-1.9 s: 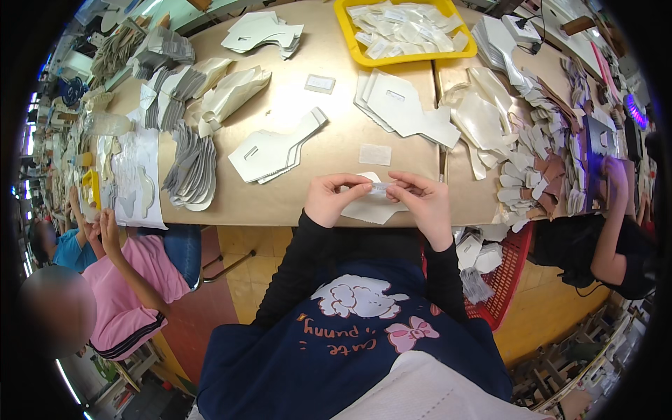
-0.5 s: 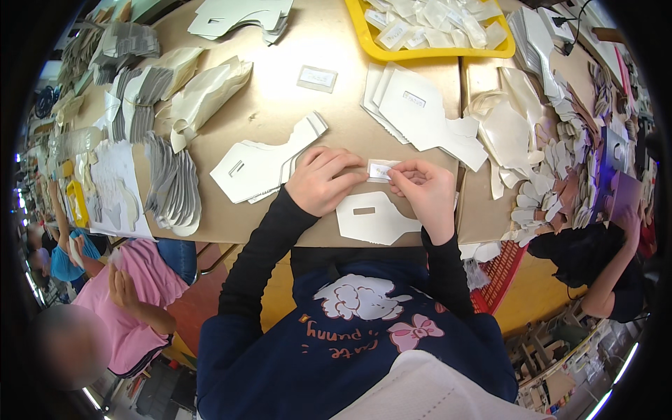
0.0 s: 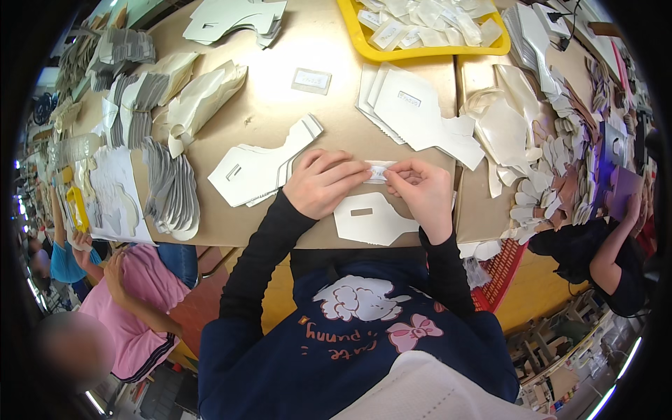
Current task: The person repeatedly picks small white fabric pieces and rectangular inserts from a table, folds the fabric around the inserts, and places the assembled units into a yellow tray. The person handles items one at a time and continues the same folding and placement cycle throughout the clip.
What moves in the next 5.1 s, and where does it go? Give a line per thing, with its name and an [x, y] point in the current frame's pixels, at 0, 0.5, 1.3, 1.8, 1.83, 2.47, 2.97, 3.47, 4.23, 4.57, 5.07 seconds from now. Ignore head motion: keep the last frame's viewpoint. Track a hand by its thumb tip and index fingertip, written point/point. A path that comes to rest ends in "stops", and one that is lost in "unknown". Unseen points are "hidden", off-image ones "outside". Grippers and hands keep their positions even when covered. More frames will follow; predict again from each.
right hand: [388, 173]/[389, 172] [399, 173]/[396, 177] [393, 173]/[396, 178] [392, 175]/[396, 180] [392, 175]/[396, 179] [403, 176]/[407, 185] [404, 180]/[409, 176] [396, 173]/[403, 175] [395, 176]/[403, 179] [396, 172]/[404, 175] [397, 174]/[407, 167]

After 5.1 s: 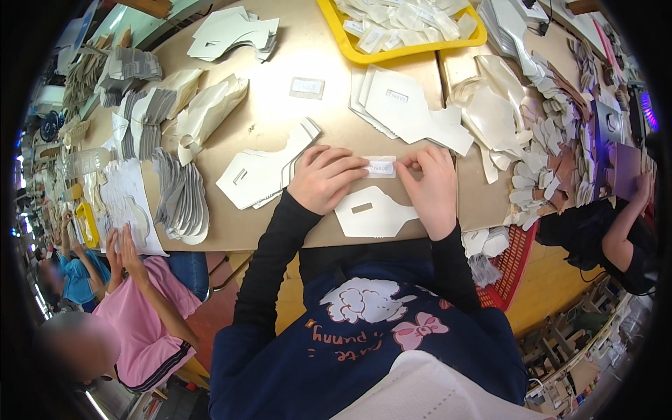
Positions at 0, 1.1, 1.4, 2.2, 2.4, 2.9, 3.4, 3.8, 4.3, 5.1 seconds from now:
white slotted fabric piece: [375, 214] [375, 213] [375, 222] [386, 178] [385, 179] [385, 178] [385, 179] [385, 178] [385, 179] [376, 185]
left hand: [345, 180]/[362, 170] [342, 178]/[353, 168] [351, 219]/[345, 191] [358, 176]/[351, 169] [359, 175]/[351, 169] [360, 176]/[352, 170] [359, 177]/[354, 172] [359, 175]/[355, 170] [358, 175]/[356, 168] [361, 170]/[354, 170]
right hand: [394, 169]/[404, 162] [388, 216]/[393, 187] [389, 217]/[393, 203] [405, 174]/[406, 168] [405, 176]/[406, 169] [406, 177]/[406, 169] [405, 178]/[406, 168] [406, 176]/[405, 162] [406, 176]/[400, 164] [381, 173]/[371, 162]

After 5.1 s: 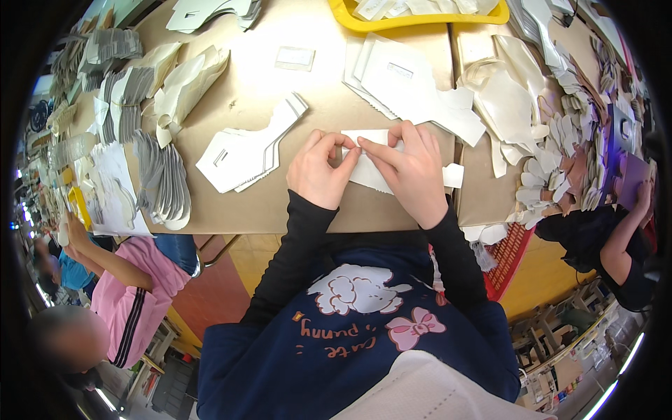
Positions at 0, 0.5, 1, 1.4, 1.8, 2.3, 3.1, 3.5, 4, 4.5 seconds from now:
white slotted fabric piece: [371, 170] [381, 162] [381, 160] [374, 159] [362, 149] [365, 164] [363, 173] [366, 179] [391, 191] [432, 136]
left hand: [354, 150]/[347, 151] [356, 150]/[349, 151] [355, 146]/[347, 148] [351, 144]/[335, 128] [342, 140]/[329, 121] [336, 161]/[329, 132] [348, 171]/[353, 161] [354, 176]/[357, 165] [372, 180]/[375, 167] [349, 156]/[327, 113]
right hand: [377, 156]/[366, 143] [401, 158]/[394, 145] [401, 155]/[392, 143] [391, 159]/[371, 143] [382, 155]/[371, 134] [387, 174]/[383, 157] [387, 182]/[388, 173] [388, 189]/[384, 176] [418, 191]/[419, 179] [452, 145]/[461, 118]

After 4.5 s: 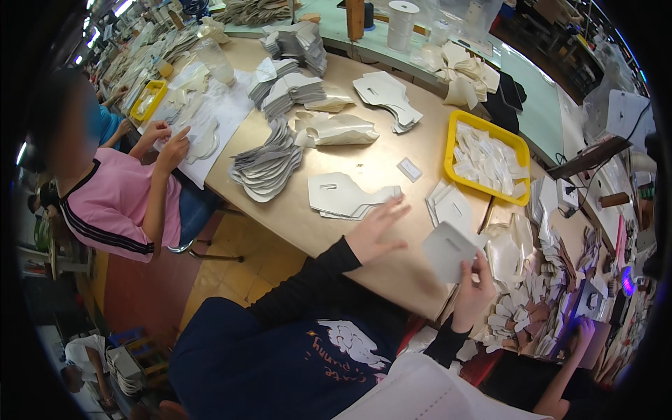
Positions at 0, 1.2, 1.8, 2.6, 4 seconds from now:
white slotted fabric piece: [454, 255] [461, 242] stops
white slotted fabric piece: [340, 193] [390, 267] [388, 268] [392, 278] [392, 278]
small white printed label: [410, 169] [410, 169] [416, 179] [410, 267] [422, 269]
translucent rectangular adhesive patch: [408, 170] [408, 170] [416, 179] [409, 266] [418, 279]
left hand: [404, 241]/[409, 209] [399, 208]/[399, 181] [406, 179]/[408, 162] [407, 281]/[408, 277] [409, 286]/[405, 290]
right hand: [462, 266]/[474, 252] [421, 277]/[426, 264] [411, 285]/[416, 280] [417, 276]/[414, 266] [430, 272]/[430, 274]

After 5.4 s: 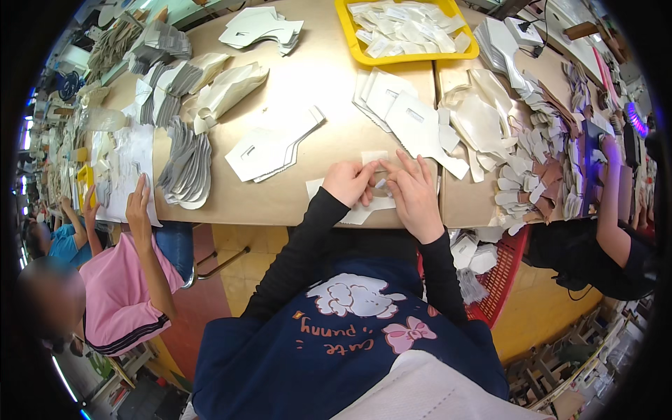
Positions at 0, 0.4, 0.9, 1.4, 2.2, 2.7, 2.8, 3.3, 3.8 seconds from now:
small white printed label: [379, 184] [378, 179] [397, 179] [374, 176] [375, 187] stops
left hand: [376, 164]/[370, 184] [360, 169]/[366, 156] [357, 162]/[364, 147] [365, 183]/[373, 184] [360, 183]/[363, 181] stops
right hand: [389, 181]/[387, 168] [388, 178]/[387, 174] [401, 181]/[403, 175] [404, 191]/[412, 175] [388, 189]/[388, 192] [390, 185]/[387, 186] [389, 185]/[386, 186] [387, 189]/[385, 189] [388, 183]/[386, 179]

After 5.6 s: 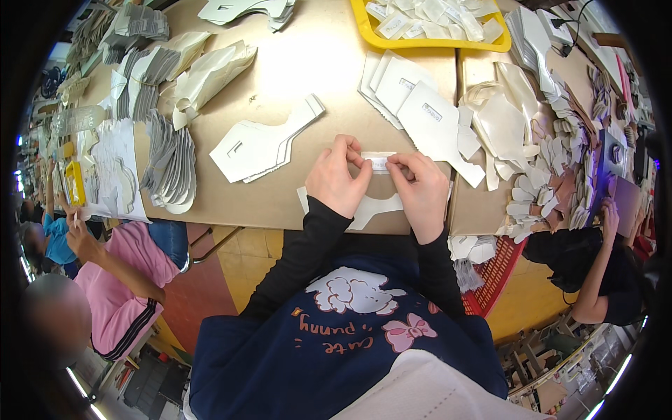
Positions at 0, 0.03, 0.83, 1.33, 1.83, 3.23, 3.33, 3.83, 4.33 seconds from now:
white slotted fabric piece: [362, 211] [362, 211] [362, 211] [362, 211] [362, 211] [394, 180] [387, 178] [381, 181] [381, 182]
left hand: [367, 163]/[355, 151] [367, 163]/[355, 151] [366, 158]/[359, 148] [357, 162]/[358, 154] [346, 173]/[361, 163] [359, 173]/[354, 159] [355, 172]/[351, 162] [354, 175]/[351, 169] [355, 176]/[351, 172]
right hand: [392, 166]/[394, 163] [392, 167]/[394, 163] [391, 161]/[393, 158] [406, 165]/[406, 154] [396, 189]/[401, 164] [414, 186]/[419, 171] [409, 184]/[414, 164] [400, 192]/[404, 180] [400, 192]/[404, 179]

